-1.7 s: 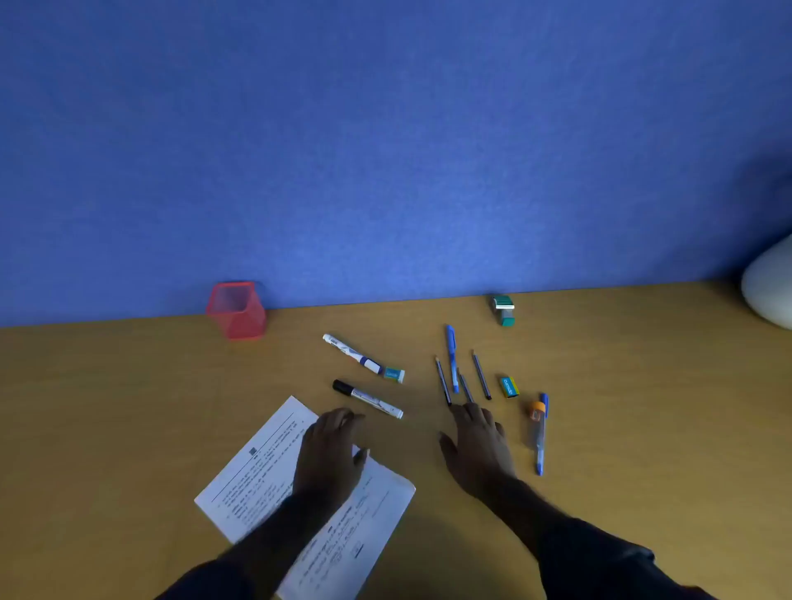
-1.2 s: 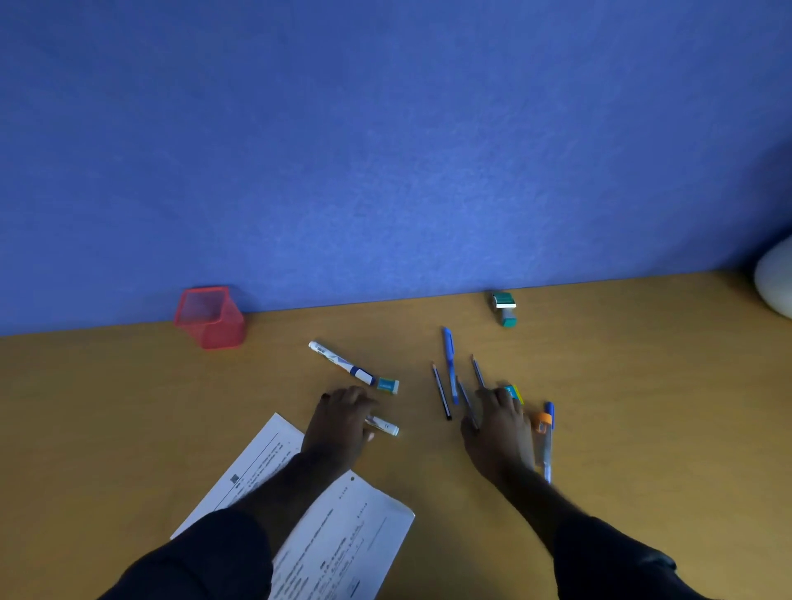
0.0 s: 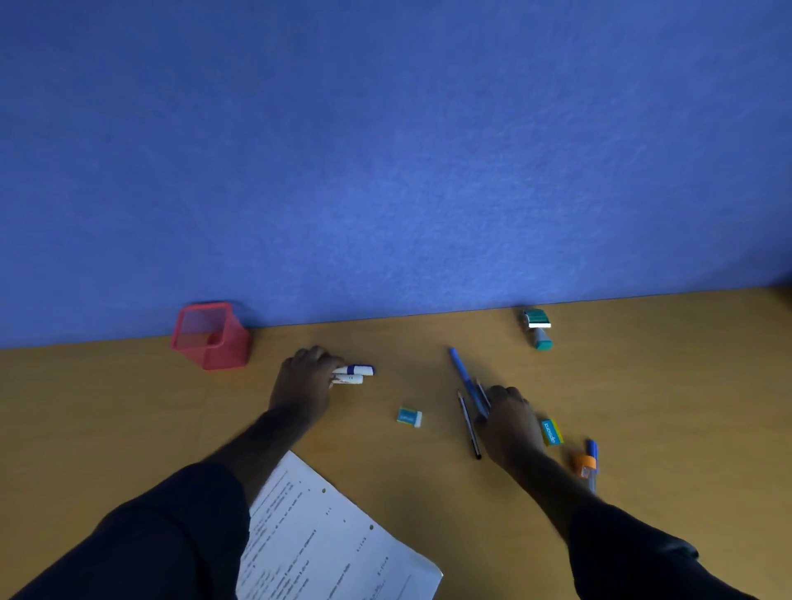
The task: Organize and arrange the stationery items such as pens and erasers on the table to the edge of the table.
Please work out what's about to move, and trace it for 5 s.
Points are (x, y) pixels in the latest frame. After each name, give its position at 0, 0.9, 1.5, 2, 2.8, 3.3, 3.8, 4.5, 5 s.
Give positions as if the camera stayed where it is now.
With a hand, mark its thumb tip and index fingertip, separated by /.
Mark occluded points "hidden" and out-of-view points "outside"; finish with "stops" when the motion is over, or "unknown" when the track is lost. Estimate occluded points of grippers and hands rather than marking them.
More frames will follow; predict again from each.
white marker with blue cap: (344, 370) (324, 322) (307, 326) stops
white marker with black cap: (339, 379) (313, 335) (300, 336) stops
blue pen: (468, 380) (430, 370) (363, 372) (312, 344) (312, 363) (326, 348) (315, 351) stops
blue pen: (593, 468) (593, 468) (593, 468) (593, 468) (593, 468) (593, 468) (593, 468) (508, 407) (456, 370)
white eraser in teal sleeve: (410, 417) (410, 417) (410, 417) (410, 417) (410, 417) (410, 417) (408, 417) (389, 430) (341, 399)
black striped pencil: (483, 393) (454, 357) (420, 346) (340, 357) (327, 351) (339, 339) stops
left hand: (327, 384)/(340, 366) (336, 356)/(328, 328) (328, 386)/(337, 368) (287, 368)/(286, 355) (292, 379)/(285, 348) (299, 368)/(295, 355) (415, 426)/(411, 395) (386, 434)/(397, 416) (329, 410)/(349, 390)
right hand: (483, 412)/(485, 397) (458, 370)/(456, 358) (428, 351)/(419, 340) (357, 354)/(339, 351) (343, 345)/(328, 336) (432, 377)/(426, 355) (531, 404)/(542, 384) (540, 439)/(524, 413) (470, 377)/(448, 360)

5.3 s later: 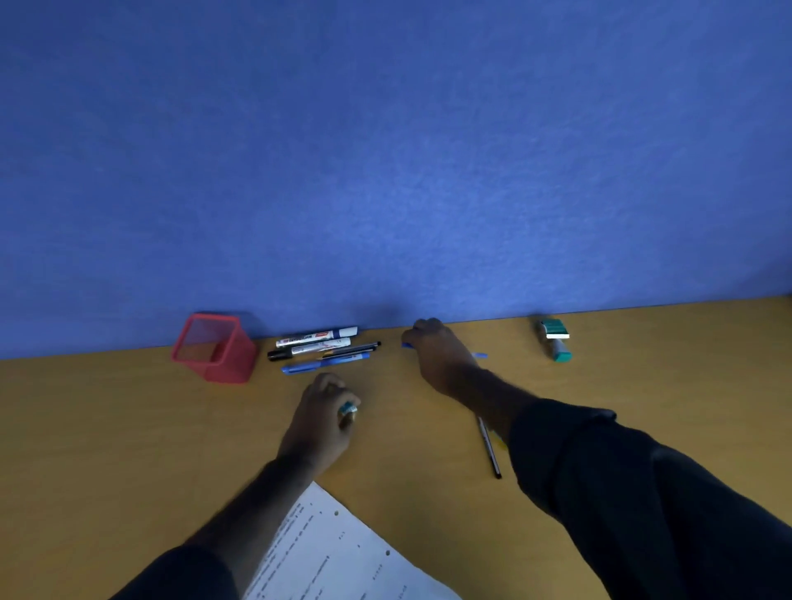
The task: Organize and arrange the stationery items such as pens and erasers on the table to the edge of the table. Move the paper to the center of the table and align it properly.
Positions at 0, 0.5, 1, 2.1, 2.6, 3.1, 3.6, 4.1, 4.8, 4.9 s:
blue pen: (443, 350) (397, 328) (412, 327) stops
glue bottle with orange cap: hidden (411, 353) (412, 348) (382, 335) stops
white eraser in teal sleeve: (348, 409) (341, 394) (337, 382) (339, 374) stops
eraser in teal and yellow sleeve: hidden hidden hidden (495, 433) (404, 378) (390, 354) (391, 347) stops
black striped pencil: (489, 447) (489, 447) (489, 447) (487, 442) (400, 387) (386, 365) (395, 357) stops
printed paper sheet: (334, 563) (334, 563) (334, 563) (334, 563) (334, 563) (334, 563) (334, 563) (326, 589) (340, 580) (346, 567)
left hand: (348, 422)/(356, 406) (336, 416)/(347, 383) (326, 399)/(337, 375) (340, 393)/(328, 371) (341, 401)/(326, 369) (336, 404)/(326, 382) (337, 451)/(339, 436) (331, 546)/(326, 472) (303, 569)/(264, 524) (301, 574)/(239, 534)
right hand: (432, 348)/(409, 340) (409, 359)/(403, 327) (427, 351)/(413, 340) (487, 448)/(488, 418) (423, 379)/(394, 365) (396, 374)/(399, 375) (397, 419)/(406, 395) (379, 563)/(394, 508) (395, 579)/(392, 560) (395, 576)/(393, 530)

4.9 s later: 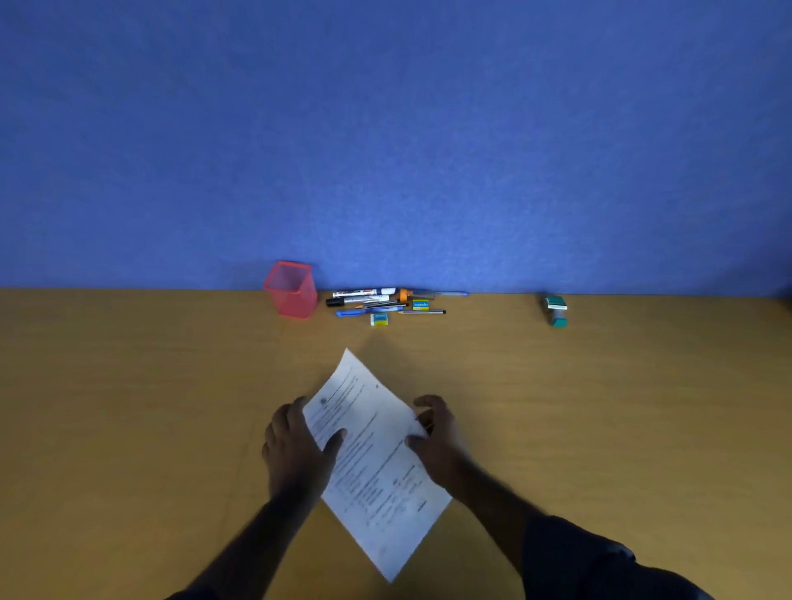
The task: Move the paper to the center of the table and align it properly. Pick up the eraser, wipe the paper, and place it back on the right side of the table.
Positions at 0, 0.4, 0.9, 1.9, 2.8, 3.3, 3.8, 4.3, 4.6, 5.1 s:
printed paper sheet: (371, 460) (393, 407) (444, 406) (461, 434) stops
green and gray stamp-like eraser: (556, 310) (556, 310) (556, 310) (556, 310) (556, 310) (556, 304) (541, 343) (526, 456) (526, 483) (517, 487)
left hand: (343, 435)/(303, 401) (362, 430)/(357, 426) (388, 399)/(391, 397) (409, 422)/(387, 394) (384, 382)/(373, 353) stops
right hand: (411, 438)/(412, 408) (426, 414)/(431, 400) (505, 433)/(502, 430) (516, 442)/(529, 429) (536, 343)/(545, 341) (556, 317)/(572, 318) (546, 354)/(554, 345) (529, 456)/(531, 453) (531, 482)/(538, 488) (525, 490)/(533, 494)

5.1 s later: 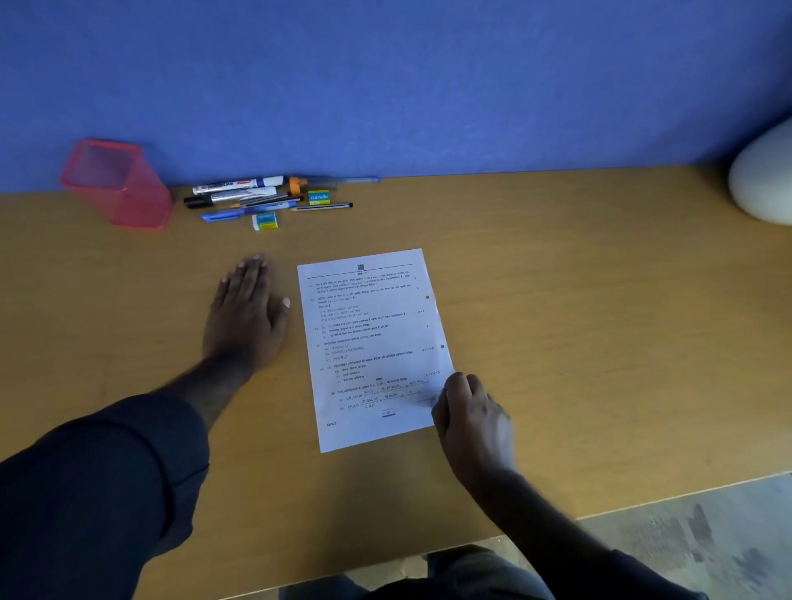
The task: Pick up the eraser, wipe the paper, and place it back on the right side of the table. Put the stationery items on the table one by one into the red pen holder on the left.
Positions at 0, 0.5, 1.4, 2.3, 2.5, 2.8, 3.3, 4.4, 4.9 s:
blue pen: (246, 212) (246, 212) (246, 212) (246, 212) (246, 212) (246, 212) (246, 212) (238, 235) (196, 260)
green and gray stamp-like eraser: (439, 401) (442, 391) (486, 255) (462, 188) stops
left hand: (282, 301)/(263, 265) (282, 301)/(262, 265) (282, 303)/(266, 266) (283, 302)/(266, 264) (283, 301)/(264, 261) (284, 300)/(264, 259) (284, 300)/(264, 264) (215, 259)/(217, 247) (162, 288)/(164, 273)
right hand: (448, 400)/(455, 404) (446, 385)/(454, 390) (485, 268)/(493, 265) (462, 206)/(474, 194) (461, 205)/(472, 194) (457, 205)/(474, 193) (409, 214)/(421, 206) (262, 234)/(248, 210) (243, 227)/(243, 211)

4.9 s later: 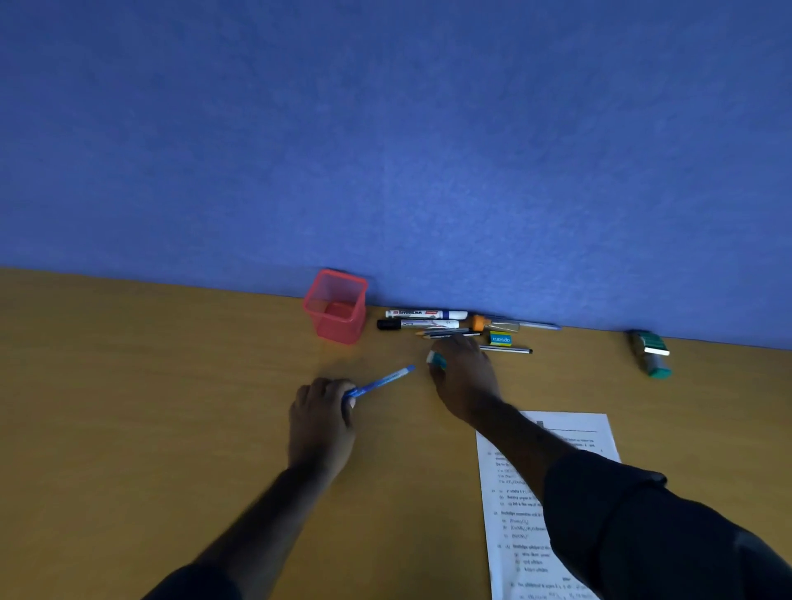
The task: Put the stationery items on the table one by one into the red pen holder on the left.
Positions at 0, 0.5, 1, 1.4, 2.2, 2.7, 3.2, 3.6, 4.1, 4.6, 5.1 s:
white marker with blue cap: (426, 314) (426, 314) (426, 314) (417, 313) (407, 299) (367, 273) (352, 298) (326, 311) stops
blue pen: (379, 382) (396, 387) (391, 384) (394, 386) (396, 386) (394, 385) (391, 368) (395, 379) (381, 380) (405, 280) (371, 256)
white eraser in teal sleeve: (437, 360) (351, 274) (343, 306) (337, 329) stops
left hand: (346, 406)/(350, 392) (364, 389)/(371, 378) (361, 389)/(370, 375) (360, 392)/(372, 377) (361, 393)/(369, 375) (359, 393)/(373, 375) (363, 389)/(368, 372) (359, 389)/(369, 377) (361, 388)/(367, 371) (367, 385)/(355, 361) (362, 380)/(351, 358)
right hand: (432, 362)/(432, 345) (348, 281)/(344, 268) (340, 294)/(333, 287) (442, 316)/(429, 308) (413, 305)/(414, 298) (389, 291)/(375, 269) (358, 277)/(344, 256) (337, 276)/(351, 258) (385, 381)/(376, 376) (404, 295)/(403, 293) (364, 260)/(369, 243)

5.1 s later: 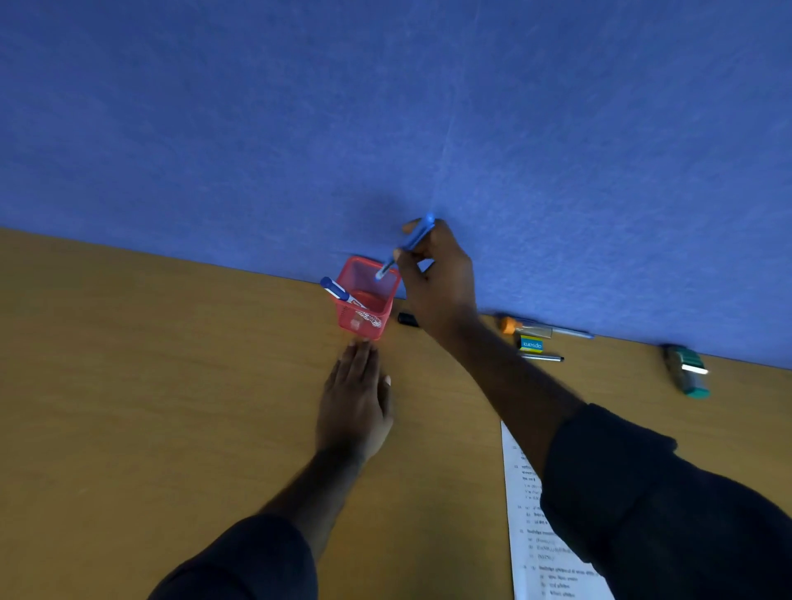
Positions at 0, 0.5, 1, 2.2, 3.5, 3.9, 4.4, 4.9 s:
white marker with black cap: (410, 320) (410, 320) (442, 326) (397, 253) (366, 298) stops
blue pen: (406, 246) (358, 300) stops
black striped pencil: (479, 347) (479, 347) (479, 347) (479, 347) (479, 347) (479, 347) (479, 347) (498, 376)
left hand: (383, 379)/(371, 353) (381, 377)/(368, 352) (380, 379)/(368, 353) (401, 407)/(372, 358) stops
right hand: (403, 251)/(409, 232) (367, 292)/(375, 266) (471, 326)/(456, 312) (405, 249)/(408, 207) (520, 360)/(499, 332) (529, 372)/(522, 364) (522, 371)/(514, 349) (513, 366)/(498, 353)

